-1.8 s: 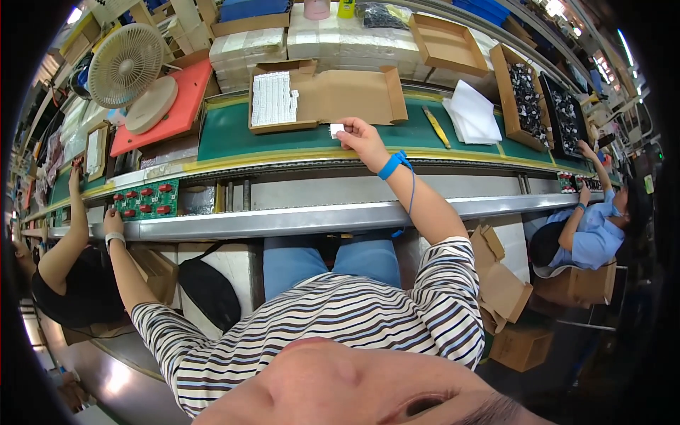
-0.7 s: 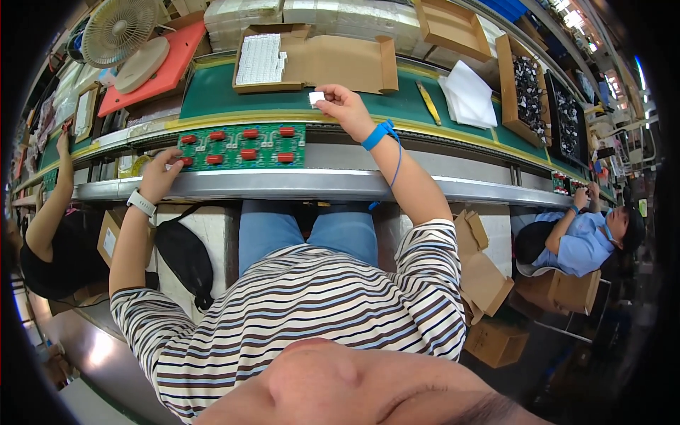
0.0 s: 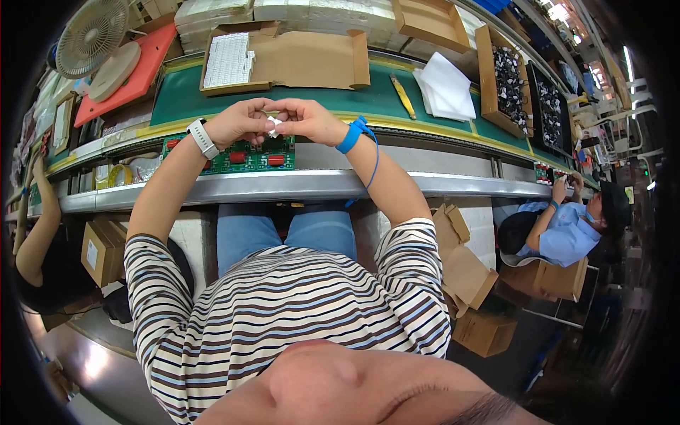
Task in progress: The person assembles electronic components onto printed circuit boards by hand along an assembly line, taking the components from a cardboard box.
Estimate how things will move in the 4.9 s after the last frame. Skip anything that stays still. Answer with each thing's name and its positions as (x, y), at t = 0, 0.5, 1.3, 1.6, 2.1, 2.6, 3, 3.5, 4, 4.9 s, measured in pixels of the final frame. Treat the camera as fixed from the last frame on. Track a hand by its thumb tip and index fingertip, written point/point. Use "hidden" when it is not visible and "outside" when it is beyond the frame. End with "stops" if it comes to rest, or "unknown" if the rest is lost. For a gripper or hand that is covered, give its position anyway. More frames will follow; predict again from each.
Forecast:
small bunch of white connectors: (274, 126) (283, 106) (294, 108) (293, 112) (292, 116) (290, 114) (289, 112) hidden hidden hidden
small white connector: hidden (256, 107) (260, 123) stops
left hand: (274, 125)/(280, 112) (259, 113)/(261, 105) (260, 125)/(259, 118) (261, 124)/(260, 119) (261, 126)/(260, 116) (258, 105)/(257, 95) (237, 81)/(235, 71) (239, 80)/(238, 71) unknown
right hand: (277, 129)/(266, 114) (287, 101)/(284, 104) (286, 114)/(290, 110) (289, 119)/(292, 113) (286, 123)/(292, 118) (287, 125)/(291, 119) (286, 112)/(278, 108) (256, 122)/(253, 118) (258, 123)/(256, 119) (259, 124)/(259, 122)

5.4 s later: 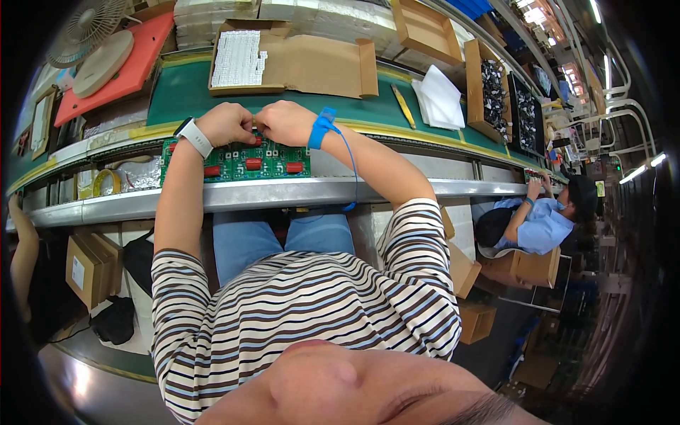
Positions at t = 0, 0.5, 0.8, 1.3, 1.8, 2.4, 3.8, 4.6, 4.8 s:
row of white connectors: hidden (261, 66) (261, 64) (266, 63) (264, 63) (265, 63) (244, 108) (197, 121) (195, 123)
left hand: (253, 144)/(242, 136) (257, 120)/(243, 122) (257, 120)/(245, 121) (257, 120)/(249, 120) (258, 123)/(250, 120) (258, 122)/(250, 120) (243, 107)/(240, 110) (198, 124)/(197, 116) (196, 129)/(194, 122)
right hand: (266, 134)/(265, 128) (254, 65)/(261, 56) (253, 78)/(257, 53) (259, 82)/(262, 54) (259, 84)/(260, 54) (264, 84)/(258, 55) (246, 113)/(241, 104) (238, 128)/(242, 120) (240, 126)/(240, 122)

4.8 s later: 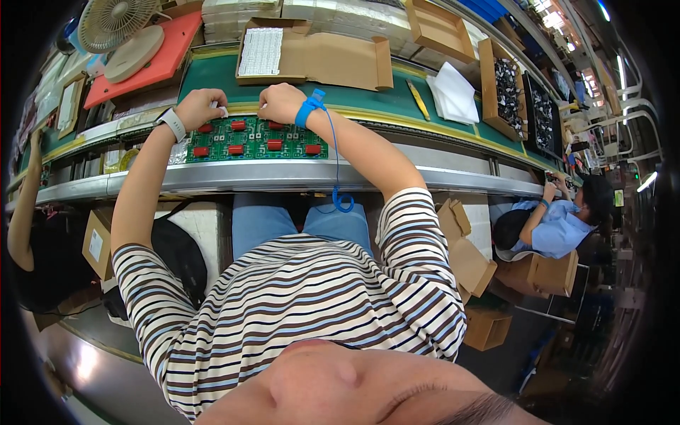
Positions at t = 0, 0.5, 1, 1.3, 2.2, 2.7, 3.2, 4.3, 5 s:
row of white connectors: (222, 108) (222, 113) (223, 113) (224, 113) (196, 101) (191, 106) (189, 113) hidden hidden
left hand: (223, 114)/(221, 108) (223, 117)/(224, 111) (224, 119)/(225, 112) (225, 119)/(225, 112) (198, 101)/(200, 98) (195, 111)/(194, 109) (195, 118)/(194, 114) (146, 265)/(159, 265) (190, 372)/(216, 382)
right hand: (264, 114)/(264, 110) (251, 109)/(257, 105) (242, 104)/(250, 102) (241, 111)/(255, 100) (253, 115)/(250, 109) (253, 113)/(249, 111) (225, 91)/(228, 100) (211, 123)/(222, 112) (213, 120)/(224, 109)

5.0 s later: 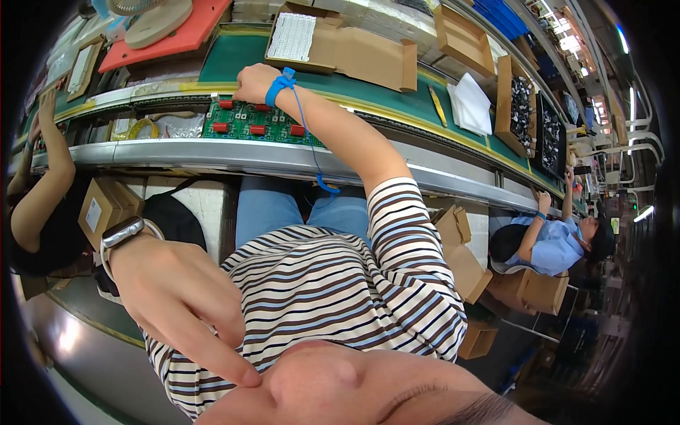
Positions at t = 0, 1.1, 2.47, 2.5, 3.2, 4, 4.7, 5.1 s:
row of white connectors: hidden (312, 123) (293, 123) (293, 122) (301, 130) hidden hidden hidden
left hand: (209, 359)/(236, 370) (319, 120)/(318, 122) (301, 121)/(310, 116) (300, 121)/(308, 116) (303, 133)/(300, 128) stops
right hand: (235, 98)/(246, 89) (346, 139)/(344, 133) (326, 127)/(323, 120) (325, 127)/(323, 120) (316, 137)/(314, 129) (320, 134)/(321, 117) (316, 131)/(308, 116) (317, 130)/(309, 114)

